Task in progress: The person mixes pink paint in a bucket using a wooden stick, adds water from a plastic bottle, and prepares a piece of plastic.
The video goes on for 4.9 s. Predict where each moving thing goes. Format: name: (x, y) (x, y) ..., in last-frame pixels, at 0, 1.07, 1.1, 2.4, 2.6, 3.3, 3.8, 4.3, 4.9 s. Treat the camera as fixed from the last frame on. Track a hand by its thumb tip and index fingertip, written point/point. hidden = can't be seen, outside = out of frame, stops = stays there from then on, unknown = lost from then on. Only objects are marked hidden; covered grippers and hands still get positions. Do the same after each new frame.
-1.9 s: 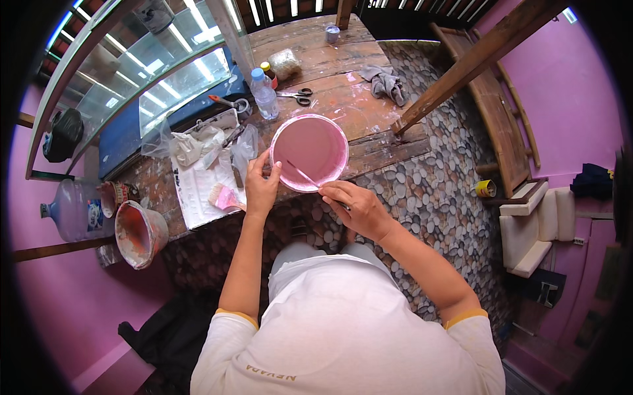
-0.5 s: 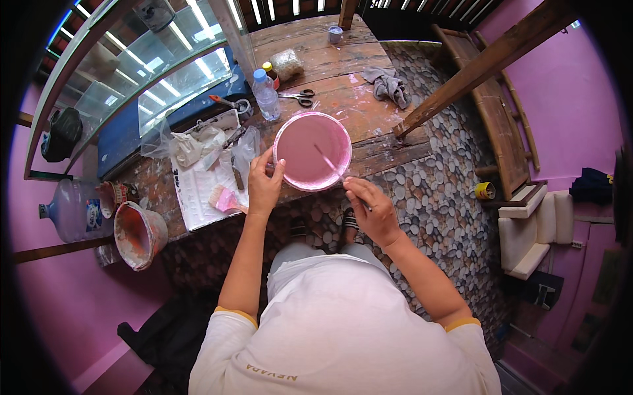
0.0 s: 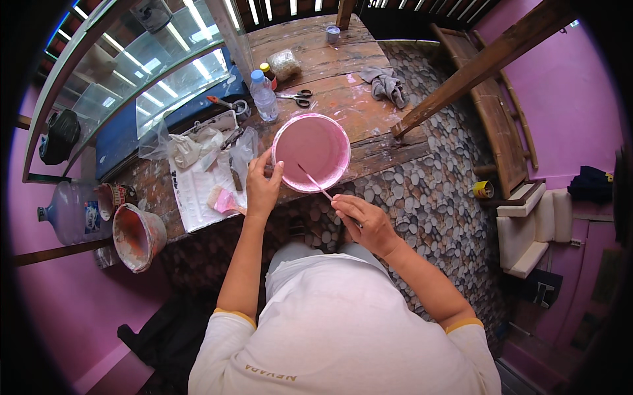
thin wooden stirring stick: (325, 194) (353, 177) (351, 179) (337, 175) (325, 192) (351, 174) (347, 174) (319, 194) (329, 187)
left hand: (283, 163)/(273, 148) (284, 169)/(280, 159) (283, 169)/(279, 159) (286, 170)/(280, 161) (285, 170)/(279, 161) (286, 170)/(280, 160) (283, 163)/(276, 148) stops
right hand: (344, 208)/(341, 199) (355, 191)/(355, 185) (353, 193)/(353, 187) (346, 184)/(346, 179) (341, 196)/(340, 191) (354, 186)/(355, 181) (357, 184)/(356, 177) (332, 209)/(328, 199) (341, 206)/(338, 197)

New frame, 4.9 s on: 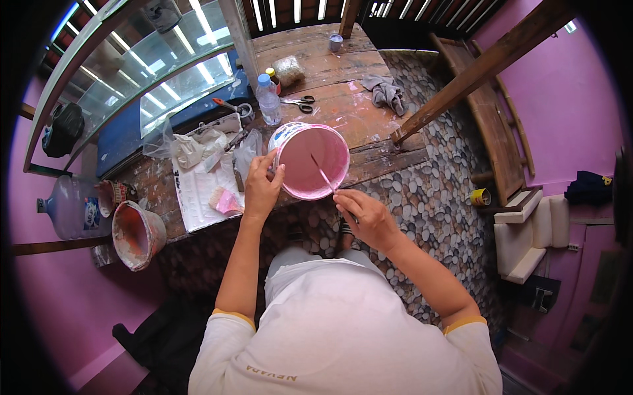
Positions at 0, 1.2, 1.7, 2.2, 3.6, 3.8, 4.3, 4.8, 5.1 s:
thin wooden stirring stick: (331, 188) (324, 201) (313, 188) (316, 188) (311, 192) (309, 181) (317, 195) (330, 176) (330, 170)
right hand: (343, 207)/(340, 197) (337, 209)/(335, 201) (325, 201)/(323, 194) (329, 200)/(326, 191) (318, 202)/(314, 193) (320, 197)/(317, 188) (330, 205)/(329, 197) (335, 196)/(335, 186) (335, 190)/(333, 179)

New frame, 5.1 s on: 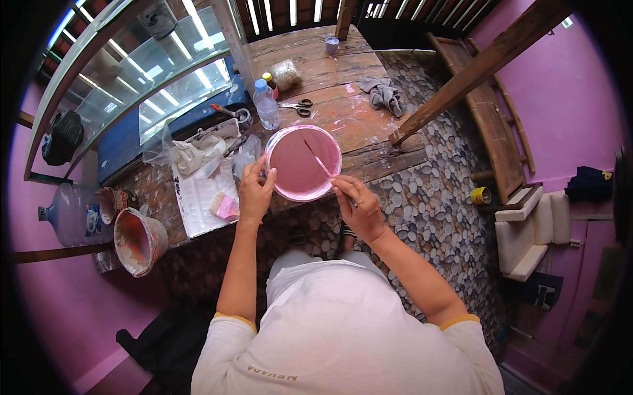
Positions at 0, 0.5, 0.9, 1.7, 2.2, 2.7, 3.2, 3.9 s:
thin wooden stirring stick: (328, 175) (318, 201) (337, 193) (338, 184) (353, 176) (360, 173) (354, 173) (335, 201)
right hand: (334, 194)/(331, 184) (332, 211)/(330, 203) (347, 208)/(345, 200) (344, 195)/(343, 189) (360, 187)/(359, 181) (367, 184)/(364, 177) (359, 184)/(356, 176) (338, 213)/(333, 207)

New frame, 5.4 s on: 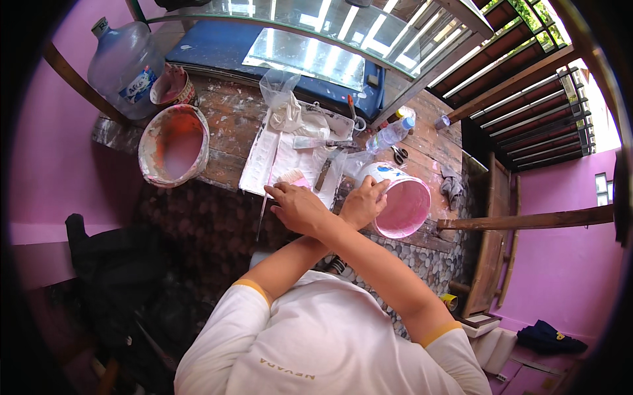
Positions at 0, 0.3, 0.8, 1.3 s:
white bucket of pink paint: (396, 201) (393, 197) (393, 181) (390, 180)
left hand: (386, 198)/(388, 181) (378, 191)/(379, 174) (379, 166)/(375, 154) (373, 171)/(359, 165)
right hand: (276, 208)/(271, 189) (398, 208)/(398, 199) (355, 238)/(357, 234) (310, 214)/(318, 211)

